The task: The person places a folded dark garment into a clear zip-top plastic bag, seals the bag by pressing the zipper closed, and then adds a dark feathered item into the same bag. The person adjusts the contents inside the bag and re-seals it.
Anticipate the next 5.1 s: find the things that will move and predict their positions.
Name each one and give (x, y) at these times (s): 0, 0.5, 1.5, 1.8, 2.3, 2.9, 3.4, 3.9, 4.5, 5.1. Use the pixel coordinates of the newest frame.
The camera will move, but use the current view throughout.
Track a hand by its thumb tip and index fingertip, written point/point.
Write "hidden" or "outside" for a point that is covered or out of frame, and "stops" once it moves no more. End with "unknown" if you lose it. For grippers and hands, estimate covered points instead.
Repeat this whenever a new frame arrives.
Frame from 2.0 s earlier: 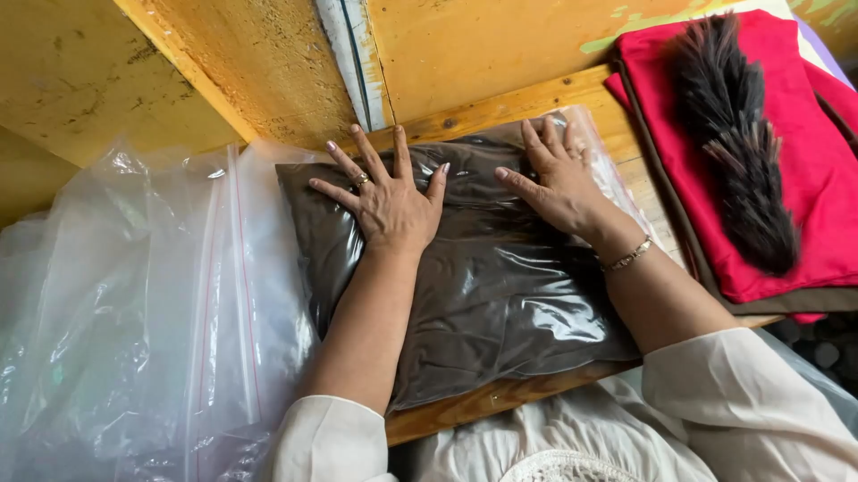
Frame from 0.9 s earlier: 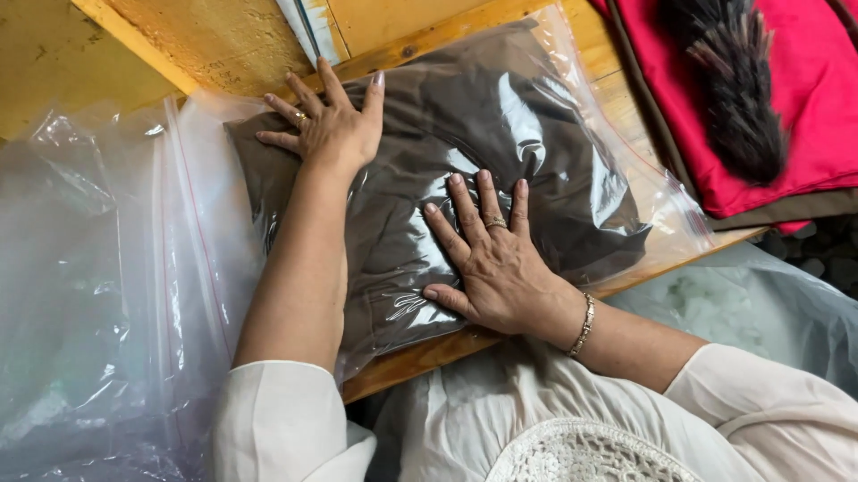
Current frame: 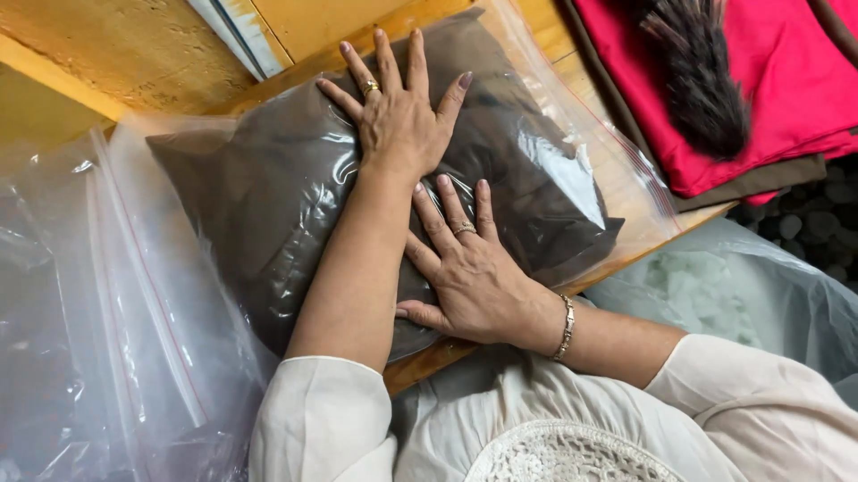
left hand: (465, 77)/(413, 27) (477, 87)/(419, 31) (442, 50)/outside (557, 59)/outside (532, 83)/(501, 23) (537, 87)/(501, 21) (535, 90)/(497, 11) stops
right hand: (391, 311)/(387, 220) (500, 237)/(509, 158) (505, 246)/(520, 167) (504, 248)/(519, 170) (506, 247)/(521, 162) (540, 20)/(554, 14) (498, 11)/(508, 19) outside/(504, 2) outside/(504, 8) (497, 4)/(507, 15)

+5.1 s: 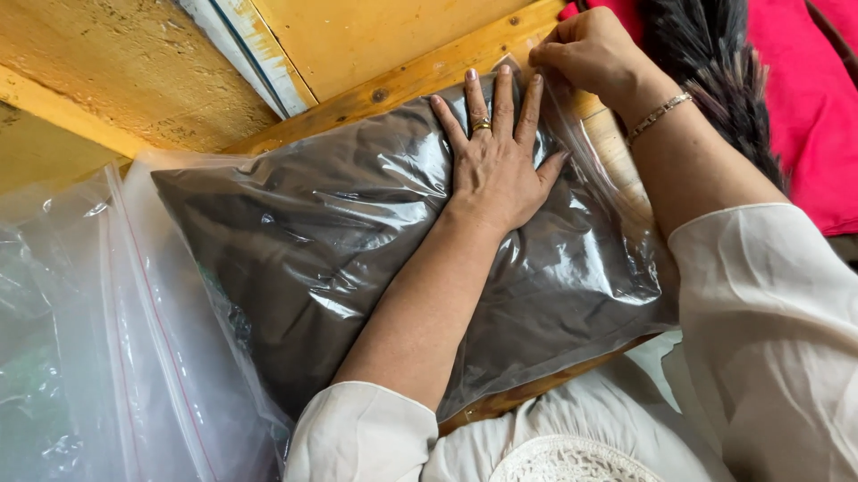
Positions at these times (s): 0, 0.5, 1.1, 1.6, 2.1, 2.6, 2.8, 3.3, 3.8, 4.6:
right hand: (530, 55)/(540, 68) (543, 71)/(547, 81) (551, 89)/(555, 95) (569, 115)/(574, 132) (558, 121)/(569, 129) (561, 118)/(571, 127) (563, 115)/(573, 122) (548, 91)/(558, 100) (545, 80)/(546, 89) (549, 92)/(555, 103)

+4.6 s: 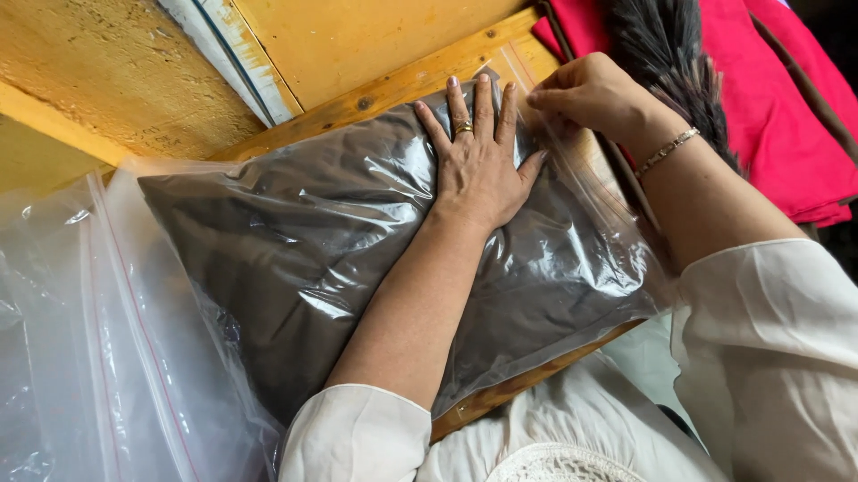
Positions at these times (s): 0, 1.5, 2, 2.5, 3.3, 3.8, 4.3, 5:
clear zip-top bag containing dark brown fabric: (398, 245) (396, 244) (406, 243) (397, 250) (414, 253) (427, 284) (533, 245) (550, 225)
left hand: (547, 152)/(511, 81) (547, 152)/(509, 81) (541, 127)/(503, 70) (678, 158)/(627, 134) (492, 369)/(533, 273) (481, 408)/(516, 333) (454, 333)/(464, 348) (446, 343)/(402, 337)
right hand: (527, 99)/(533, 110) (554, 139)/(559, 148) (604, 237)/(607, 253) (605, 249)/(614, 249) (613, 289)/(621, 263) (508, 164)/(498, 102) (673, 144)/(717, 112) (534, 382)/(528, 349)

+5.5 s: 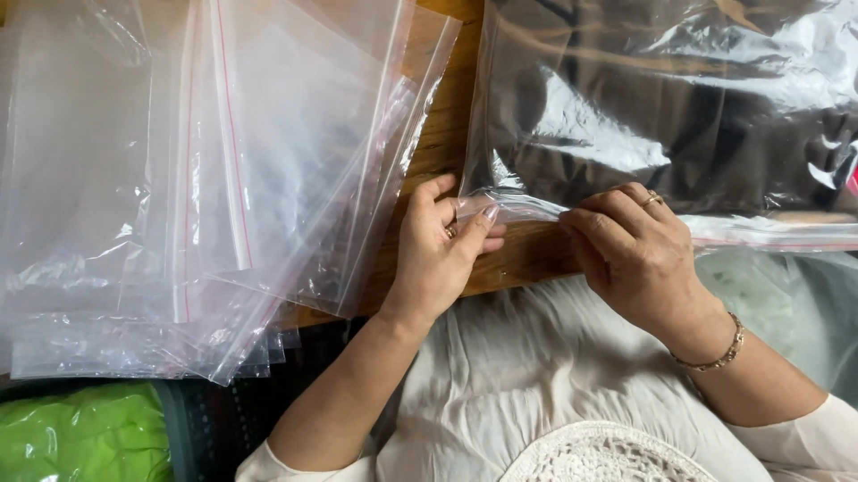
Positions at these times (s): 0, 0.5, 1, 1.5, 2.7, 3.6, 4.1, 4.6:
clear zip-top bag containing dark brown fabric: (670, 87) (645, 95) (625, 101) (609, 107) (579, 124) (583, 126) (563, 131) (553, 133)
left hand: (491, 213)/(456, 180) (473, 222)/(461, 191) (483, 235)/(466, 183) (496, 239)/(450, 180) (455, 219)/(426, 205) (449, 226)/(438, 204) (445, 237)/(434, 206) (446, 239)/(427, 191)
right hand: (572, 218)/(565, 216) (550, 235)/(554, 219) (488, 235)/(500, 205) (508, 231)/(497, 215) (484, 239)/(468, 230) (485, 241)/(471, 237) (487, 239)/(471, 237) (493, 247)/(473, 242)

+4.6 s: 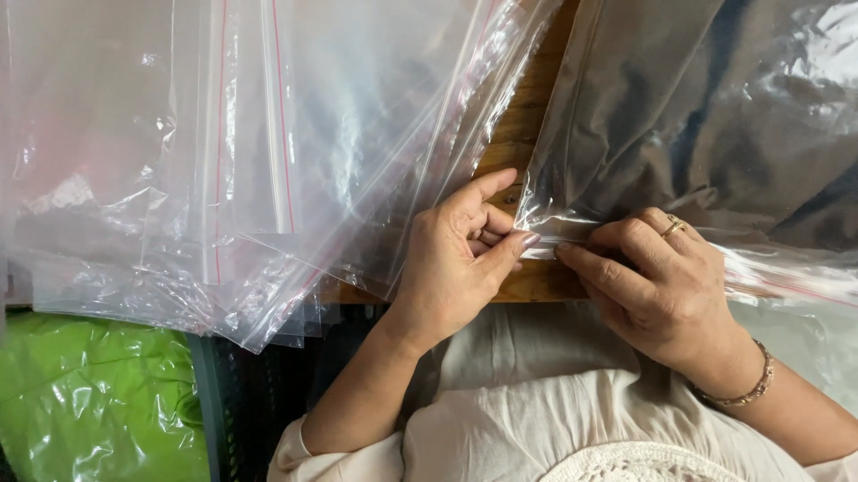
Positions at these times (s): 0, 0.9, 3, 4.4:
clear zip-top bag containing dark brown fabric: (724, 123) (746, 117) (802, 23) (770, 19)
left hand: (531, 237)/(518, 172) (543, 237)/(520, 171) (699, 185)/(663, 192) (647, 213)/(642, 228)
right hand: (589, 255)/(564, 246) (543, 260)/(571, 231) outside (780, 224)/(774, 225)

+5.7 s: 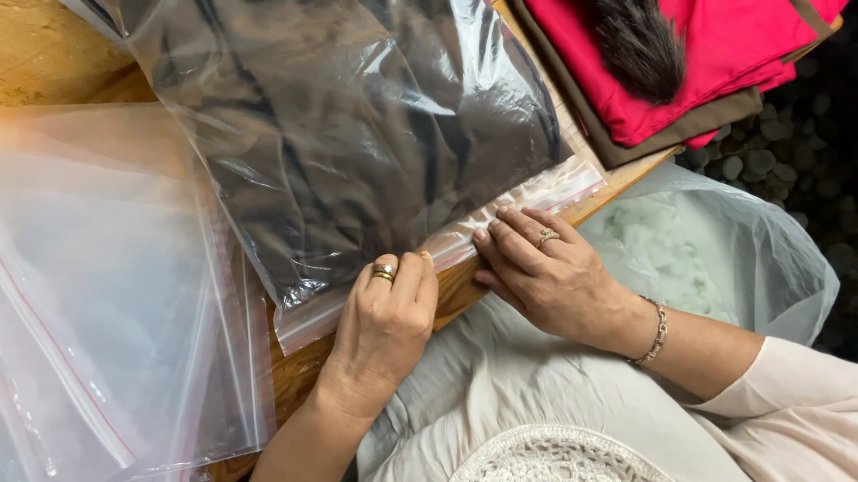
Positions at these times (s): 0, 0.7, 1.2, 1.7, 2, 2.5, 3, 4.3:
clear zip-top bag containing dark brown fabric: (369, 127) (366, 134) (377, 137) (381, 137) (379, 138) (378, 138) (381, 135) (387, 138)
left hand: (422, 268)/(427, 260) (423, 274)/(432, 259) (416, 271)/(427, 290) (421, 265)/(419, 281) (396, 278)/(422, 307) (417, 269)/(419, 283) (415, 267)/(420, 274) (380, 282)/(395, 277)
right hand: (474, 269)/(480, 239) (463, 274)/(445, 259) (492, 268)/(462, 249) (577, 212)/(556, 202) (522, 266)/(508, 237) (534, 246)/(524, 226) (603, 173)/(627, 169) (597, 202)/(618, 181)

